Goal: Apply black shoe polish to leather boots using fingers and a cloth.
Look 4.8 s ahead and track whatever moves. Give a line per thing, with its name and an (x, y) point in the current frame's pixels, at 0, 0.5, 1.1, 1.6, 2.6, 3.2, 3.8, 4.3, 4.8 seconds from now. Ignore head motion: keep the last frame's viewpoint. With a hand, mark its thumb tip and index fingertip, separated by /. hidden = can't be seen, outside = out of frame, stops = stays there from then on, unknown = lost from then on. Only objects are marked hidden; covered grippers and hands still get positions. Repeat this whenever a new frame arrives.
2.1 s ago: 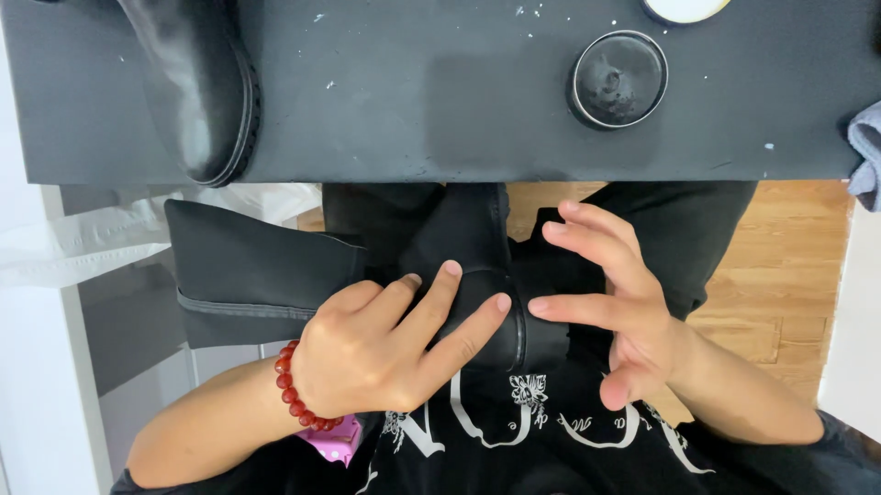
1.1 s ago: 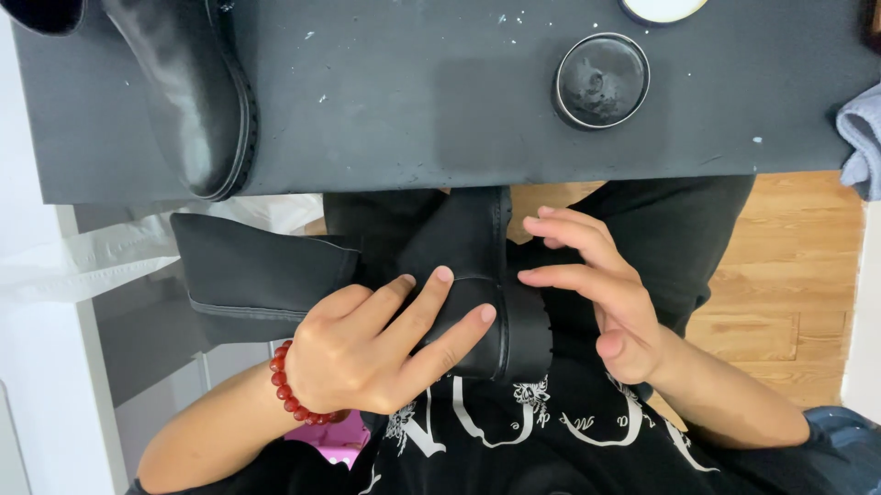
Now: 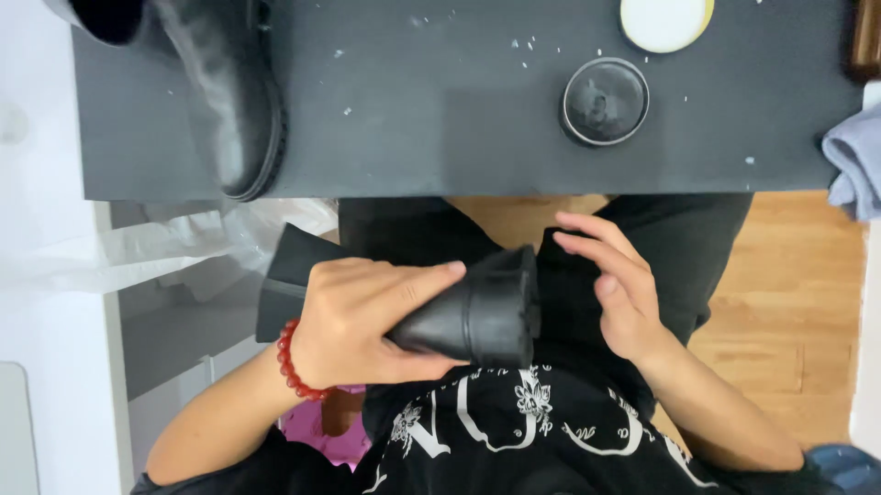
black leather boot: (447, 309) (442, 247) (417, 198) (430, 26) (481, 7) (482, 6) (484, 1) outside outside
left hand: (454, 357)/(459, 274) (421, 204)/(418, 170) (443, 227)/(493, 138) (411, 63)/(467, 32) (437, 11)/(486, 5) (439, 7)/(500, 14) (436, 8)/(499, 3) (440, 2)/(485, 14) outside
right hand: (600, 288)/(557, 242) (574, 310)/(591, 201) (630, 320)/(609, 183) (628, 218)/(665, 165) (598, 166)/(645, 84) (557, 153)/(580, 41) (553, 170)/(564, 65) (499, 256)/(495, 168) (493, 239)/(500, 148)

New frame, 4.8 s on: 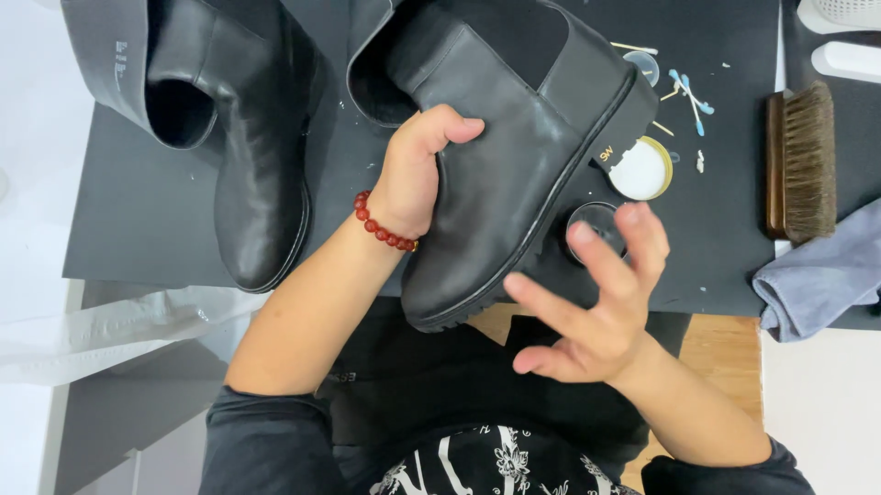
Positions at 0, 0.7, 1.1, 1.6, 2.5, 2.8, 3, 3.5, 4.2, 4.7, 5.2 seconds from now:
black leather boot: (498, 127) (497, 127) (494, 121) (493, 119) (486, 118) (489, 117) (491, 113) (504, 70) (539, 79) (495, 178) (465, 248)
left hand: (466, 123)/(501, 129) (466, 119)/(489, 119) (460, 113)/(489, 118) (461, 114)/(485, 117) (457, 107)/(468, 116) (457, 108)/(481, 115) (460, 105)/(476, 112) (461, 37)/(501, 47) (481, 72)/(517, 49) (448, 195)/(490, 121) (436, 278)/(471, 207)
right hand: (524, 351)/(524, 263) (520, 348)/(518, 272) (535, 327)/(536, 246) (509, 364)/(509, 283) (503, 355)/(506, 283) (502, 360)/(505, 281) (490, 368)/(497, 291) (733, 347)/(655, 248) (569, 307)/(584, 206) (581, 321)/(595, 230) (632, 336)/(631, 232)

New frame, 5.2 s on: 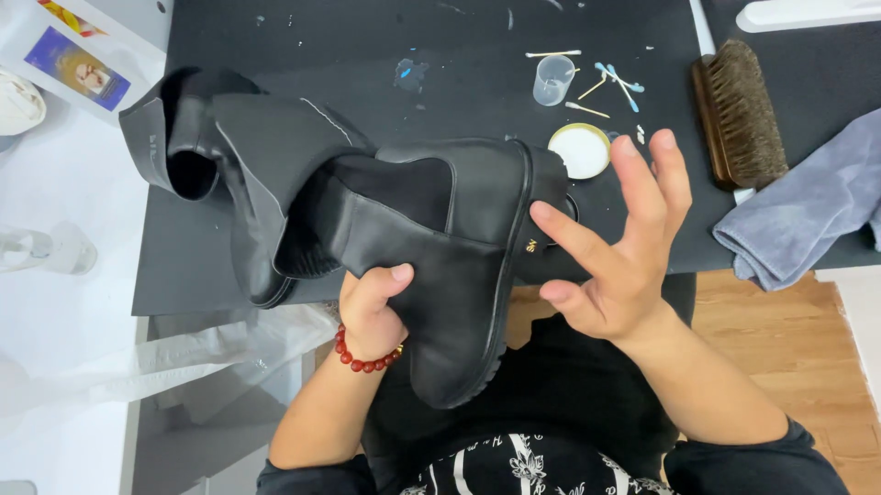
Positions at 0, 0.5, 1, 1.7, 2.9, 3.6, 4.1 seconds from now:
black leather boot: (420, 247) (415, 293) (424, 329) (394, 185) (443, 147) (429, 137) (426, 141)
left hand: (396, 274)/(422, 214) (381, 312)/(408, 243) (383, 354)/(440, 277) (391, 211)/(400, 157) (456, 130)/(433, 100) (410, 120)/(406, 88) (391, 129)/(392, 85)
right hand: (546, 287)/(538, 204) (542, 361)/(535, 268) (633, 358)/(560, 267) (634, 189)/(621, 163) (548, 257)/(554, 211) (486, 294)/(498, 239) (464, 290)/(470, 227)

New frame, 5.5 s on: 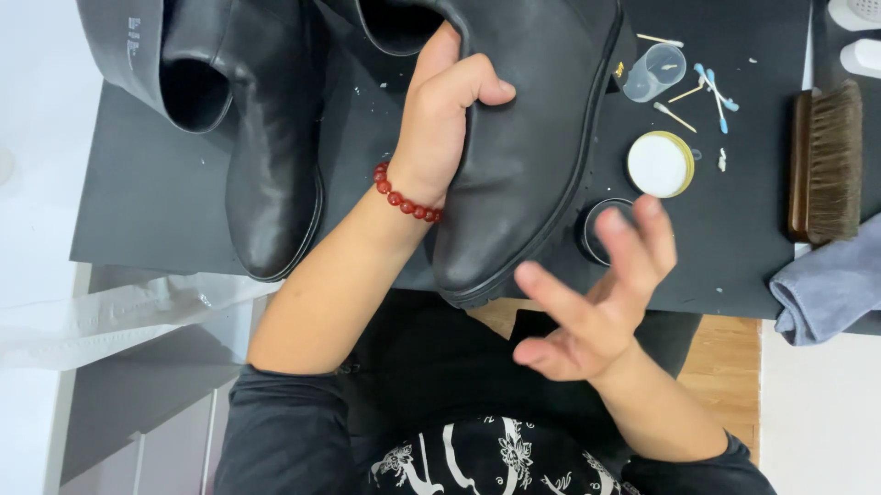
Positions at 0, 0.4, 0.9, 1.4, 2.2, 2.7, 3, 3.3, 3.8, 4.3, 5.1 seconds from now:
black leather boot: (530, 96) (530, 102) (521, 105) (520, 101) (518, 102) (519, 100) (519, 98) (523, 93) (534, 93) (542, 84) (529, 76)
left hand: (492, 88)/(519, 25) (505, 84)/(522, 36) (502, 81)/(521, 47) (502, 76)/(518, 50) (501, 78)/(517, 42) (500, 82)/(515, 37) (499, 82)/(514, 35) (501, 82)/(522, 30) (499, 92)/(533, 10) (495, 90)/outside (494, 68)/outside
right hand: (538, 339)/(539, 250) (514, 363)/(513, 286) (520, 355)/(534, 268) (519, 362)/(530, 274) (528, 338)/(543, 257) (538, 327)/(544, 249) (535, 328)/(540, 256) (548, 306)/(558, 227) (574, 283)/(574, 201) (592, 270)/(603, 170) (492, 356)/(497, 278)

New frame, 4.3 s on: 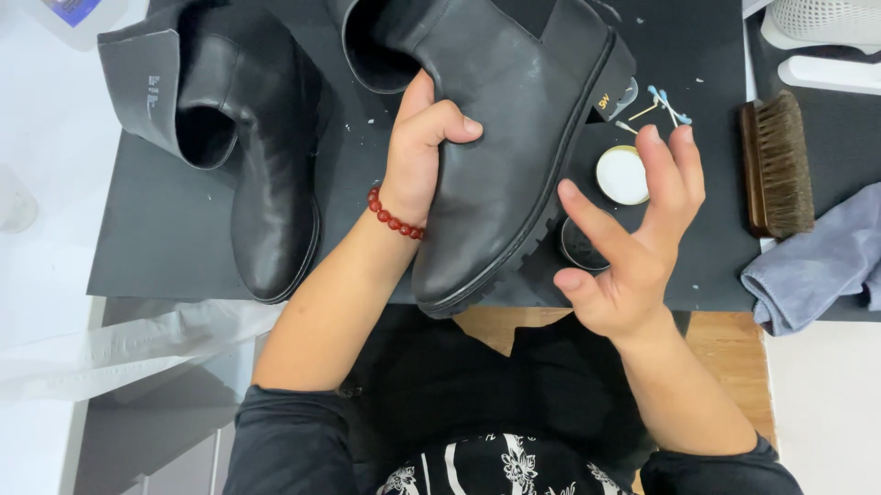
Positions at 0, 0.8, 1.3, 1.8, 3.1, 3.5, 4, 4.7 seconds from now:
black leather boot: (502, 117) (492, 111) (483, 112) (510, 122) outside (493, 411) (516, 400) (533, 395)
left hand: (462, 124)/(488, 47) (461, 107)/(476, 41) (470, 101)/(477, 59) (512, 102)/(511, 59) outside (558, 421)/(520, 318) (527, 379)/(536, 339) (540, 416)/(519, 330)
right hand: (558, 271)/(562, 185) (478, 360)/(478, 288) (491, 331)/(501, 270) (509, 309)/(580, 282) (639, 493)/(699, 405) (640, 395)/(682, 288) (677, 263)/(669, 218) (586, 268)/(603, 216)

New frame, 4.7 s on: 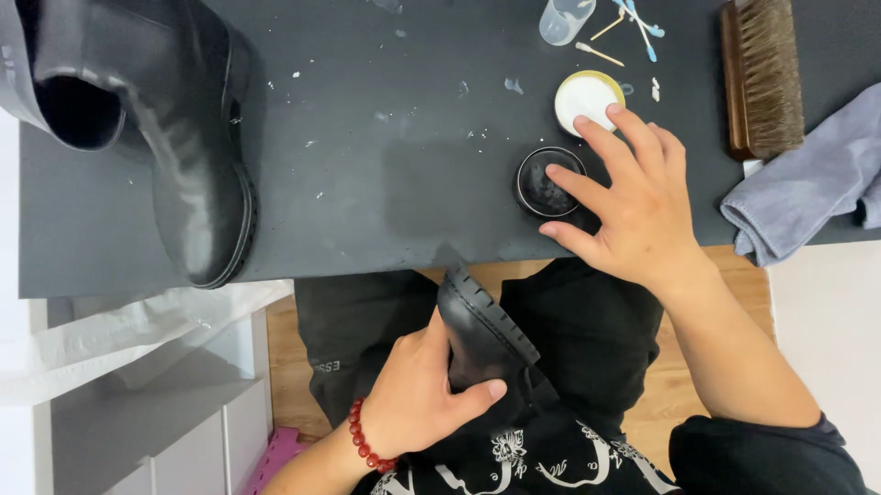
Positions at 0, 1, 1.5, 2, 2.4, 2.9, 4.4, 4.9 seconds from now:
black leather boot: (489, 364) (503, 349) (501, 350) (502, 352) (497, 352) (494, 357) (447, 372) (446, 373)
left hand: (496, 385)/(474, 298) (511, 395)/(474, 324) (510, 394)/(472, 317) (509, 393)/(472, 315) (506, 393)/(465, 325) (504, 391)/(464, 328) (445, 307)/(477, 296) (439, 306)/(475, 299)
right hand: (544, 229)/(559, 172) (555, 384)/(509, 289) (576, 388)/(507, 289) (587, 389)/(502, 294) (622, 411)/(512, 306) (587, 438)/(510, 320) (522, 387)/(492, 305) (515, 401)/(490, 316)

